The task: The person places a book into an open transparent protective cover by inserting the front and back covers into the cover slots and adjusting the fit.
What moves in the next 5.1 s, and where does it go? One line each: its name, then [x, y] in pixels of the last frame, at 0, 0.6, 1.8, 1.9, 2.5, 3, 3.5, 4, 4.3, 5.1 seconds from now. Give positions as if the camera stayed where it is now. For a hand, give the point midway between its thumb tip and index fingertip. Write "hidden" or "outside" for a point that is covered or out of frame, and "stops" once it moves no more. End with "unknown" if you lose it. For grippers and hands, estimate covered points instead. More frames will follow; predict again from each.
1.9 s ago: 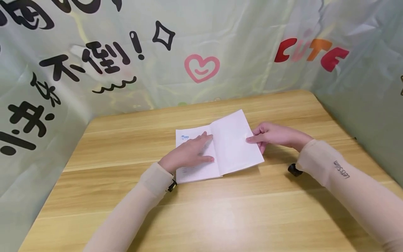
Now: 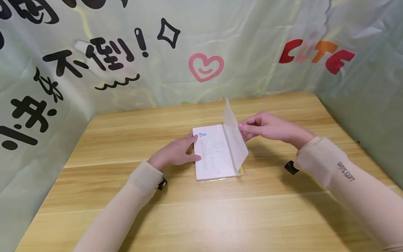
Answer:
yellow book with transparent protective cover: [220, 150] [217, 152] [216, 151] [216, 151] [215, 148] [216, 144] stops
left hand: [202, 146] [198, 143] [201, 141] [200, 142] [200, 138] stops
right hand: [241, 132] [232, 145] [225, 170] [227, 172] [229, 168] [242, 158] [243, 160] [244, 156] [243, 160] [234, 165]

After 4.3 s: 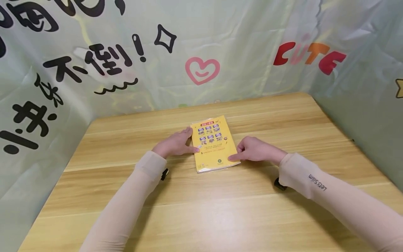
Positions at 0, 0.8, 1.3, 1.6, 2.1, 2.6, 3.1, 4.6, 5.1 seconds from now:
yellow book with transparent protective cover: [214, 143] [212, 146] [210, 145] [210, 145] [208, 147] [208, 148] [208, 147] [239, 129] [220, 146]
left hand: [199, 139] [210, 136] [218, 122] [217, 123] [214, 123] [214, 123] [213, 121] [221, 102] [207, 122]
right hand: [240, 160] [232, 165] [233, 163] [233, 164] [232, 164] [233, 165] [232, 165] [258, 126] [267, 116]

